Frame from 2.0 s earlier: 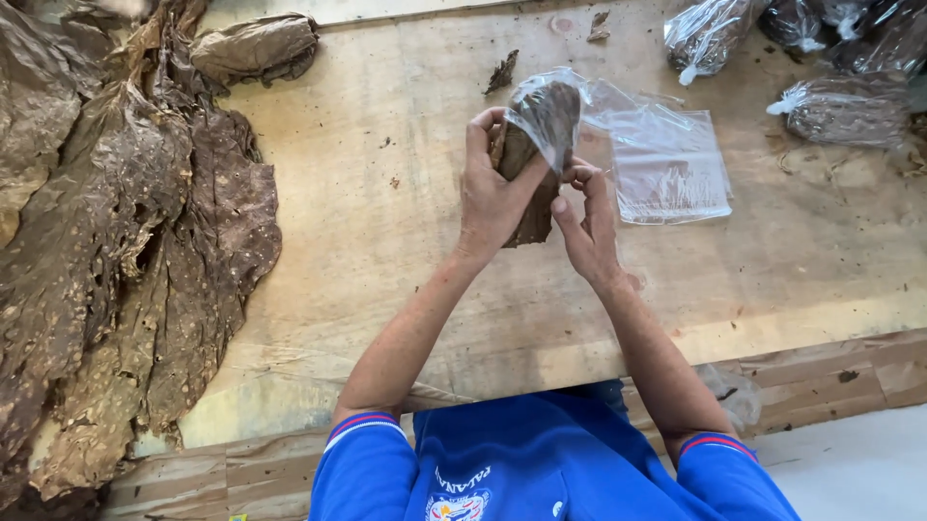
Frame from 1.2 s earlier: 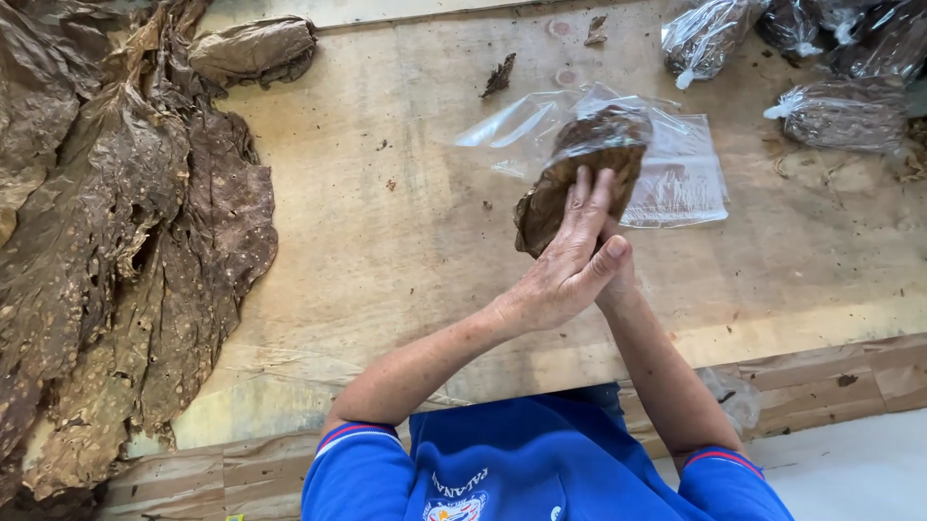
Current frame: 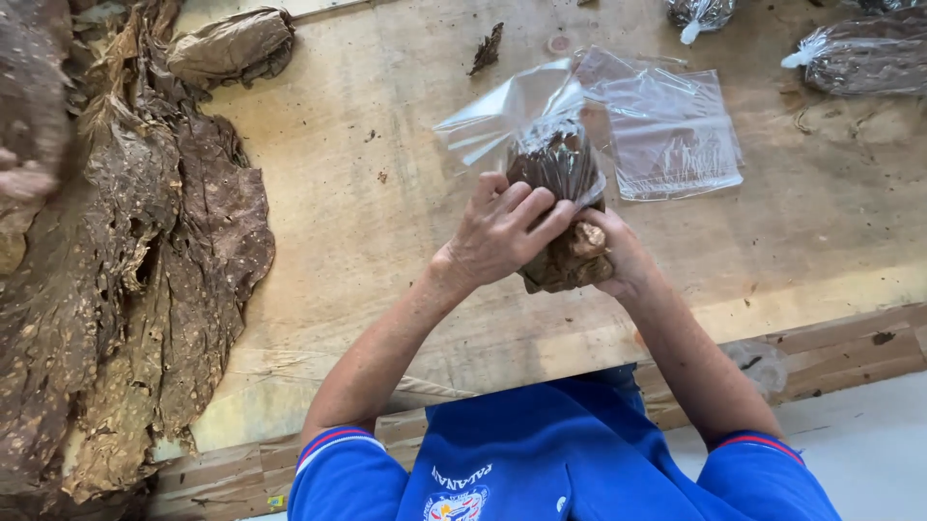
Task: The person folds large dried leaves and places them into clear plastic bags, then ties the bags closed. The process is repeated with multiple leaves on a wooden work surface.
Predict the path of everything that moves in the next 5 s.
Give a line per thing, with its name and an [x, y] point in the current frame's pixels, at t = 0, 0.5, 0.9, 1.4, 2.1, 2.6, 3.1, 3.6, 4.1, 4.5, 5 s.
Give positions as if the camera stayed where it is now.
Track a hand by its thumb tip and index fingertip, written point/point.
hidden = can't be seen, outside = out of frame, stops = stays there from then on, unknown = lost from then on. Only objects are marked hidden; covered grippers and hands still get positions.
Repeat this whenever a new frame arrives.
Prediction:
folded dried leaf bundle: [559, 210] [569, 185] [557, 187] [528, 183] [534, 204] [543, 206] [519, 192] [513, 177] [516, 171] stops
clear plastic bag: [533, 130] [597, 111] [571, 119] [545, 147] [564, 149] [576, 151] [521, 170] [517, 154] stops
left hand: [558, 204]/[562, 207] [548, 233]/[530, 196] [542, 241]/[515, 200] [521, 227]/[492, 195] [523, 240]/[518, 201] [523, 248]/[526, 211] [511, 225]/[493, 204] [514, 223]/[495, 203] [508, 225]/[494, 212] [517, 232]/[488, 191] [512, 235]/[494, 198]
right hand: [563, 209]/[556, 213] [573, 195]/[570, 174] [614, 198]/[632, 178] [550, 264]/[551, 255] [545, 196]/[540, 183] [546, 194]/[546, 190] [527, 235]/[526, 226] [539, 222]/[544, 208] [531, 261]/[537, 254] [527, 241]/[541, 222] [510, 233]/[506, 229]

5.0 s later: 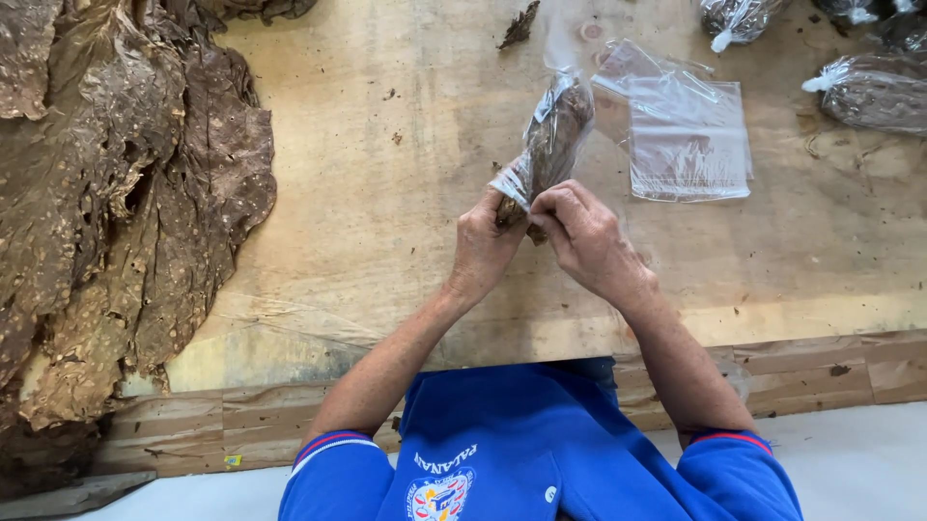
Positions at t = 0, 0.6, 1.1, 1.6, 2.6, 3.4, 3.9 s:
folded dried leaf bundle: [547, 152] [514, 129] [515, 130] [516, 138] [579, 174] [661, 145] [612, 188]
clear plastic bag: [553, 133] [514, 123] [519, 124] [519, 141] [561, 184] [650, 143] [618, 175]
left hand: [528, 218]/[517, 178] [529, 186]/[500, 145] [517, 191]/[502, 170] [526, 174]/[513, 167] [552, 246]/[538, 187] [561, 124]/[560, 132] [652, 142]/[635, 129]
right hand: [533, 213]/[531, 208] [526, 235]/[538, 216] [516, 233]/[546, 222] [523, 249]/[541, 251] [608, 141]/[608, 119] [771, 142]/[717, 101] [627, 254]/[694, 138]

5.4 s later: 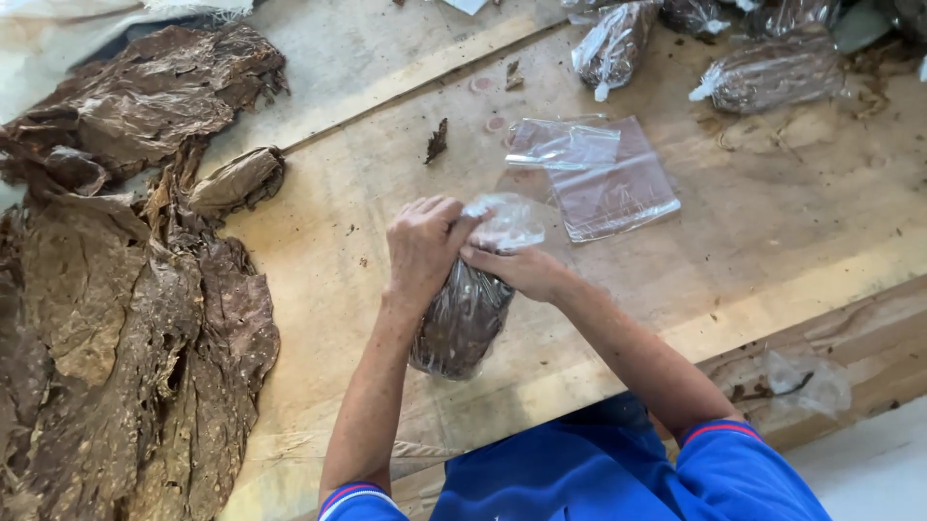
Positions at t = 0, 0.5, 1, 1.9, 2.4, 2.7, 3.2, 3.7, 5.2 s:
folded dried leaf bundle: [463, 311] [457, 285] [463, 283] [472, 279] [465, 298] [462, 319] [457, 345] [466, 370] [461, 284]
clear plastic bag: [468, 300] [462, 274] [468, 278] [476, 275] [469, 293] [462, 313] [457, 338] [464, 358] [462, 282]
left hand: [480, 214]/[459, 227] [509, 272]/[459, 208] [522, 282]/[486, 224] [521, 281]/[485, 228] [519, 268]/[504, 202] [516, 245]/[520, 240] [489, 227]/[475, 247] [436, 214]/[425, 232] [468, 247]/[469, 238]
right hand: [457, 253]/[448, 245] [480, 206]/[453, 217] [482, 206]/[457, 217] [494, 198]/[483, 216] [478, 246]/[463, 233] [479, 258]/[447, 257] [449, 279]/[421, 271] [420, 299]/[423, 322] [496, 273]/[482, 254]

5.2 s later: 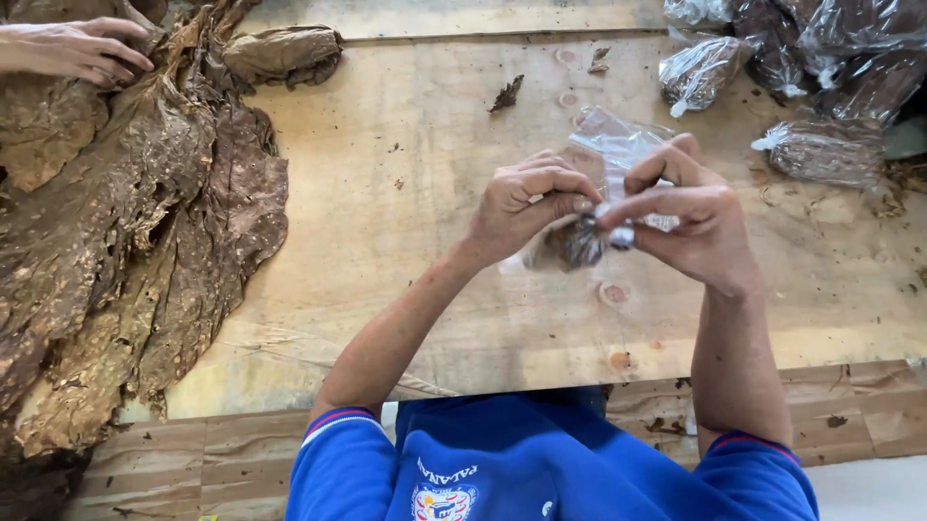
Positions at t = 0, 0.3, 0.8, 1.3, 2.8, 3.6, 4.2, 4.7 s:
folded dried leaf bundle: [568, 240] [547, 262] [558, 211] [544, 201] [507, 222] [621, 235] [747, 129] [747, 129]
clear plastic bag: [571, 239] [550, 259] [562, 205] [550, 196] [507, 222] [623, 234] [745, 130] [745, 130]
clear plastic bag: [623, 140] [623, 140] [623, 140] [623, 140] [623, 140] [623, 140] [623, 140] [644, 78]
left hand: [594, 206]/[597, 197] [582, 190]/[593, 178] [583, 216]/[572, 196] [560, 200]/[558, 195] [500, 168]/[494, 165] [439, 186]/[437, 179] [442, 187]/[443, 184] [444, 184]/[446, 180]
right hand: [609, 242]/[606, 218] [596, 192]/[590, 172] [585, 187]/[578, 179] [567, 200]/[571, 191] [527, 195]/[537, 158] [624, 239]/[628, 213] [673, 159]/[682, 139] [659, 65]/[673, 70]

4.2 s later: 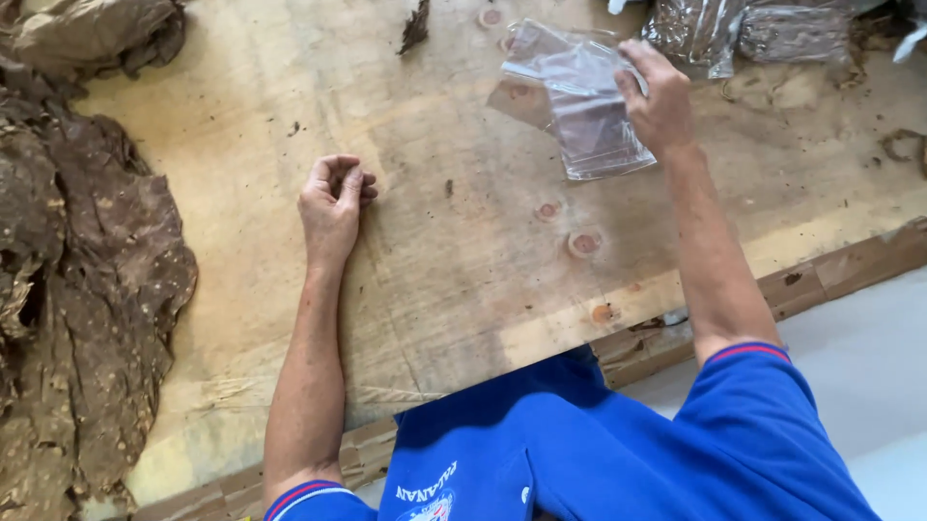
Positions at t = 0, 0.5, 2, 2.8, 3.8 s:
clear plastic bag: [562, 61] outside [371, 190] [397, 149] [387, 151]
left hand: [358, 170]/[359, 165] [360, 165]/[361, 159] [360, 174]/[368, 172] [286, 176]/[297, 174] [269, 175]/[277, 182]
right hand: [616, 73]/[623, 45] outside [382, 171]/[382, 162] [489, 81]/[490, 84] [491, 82]/[508, 93]

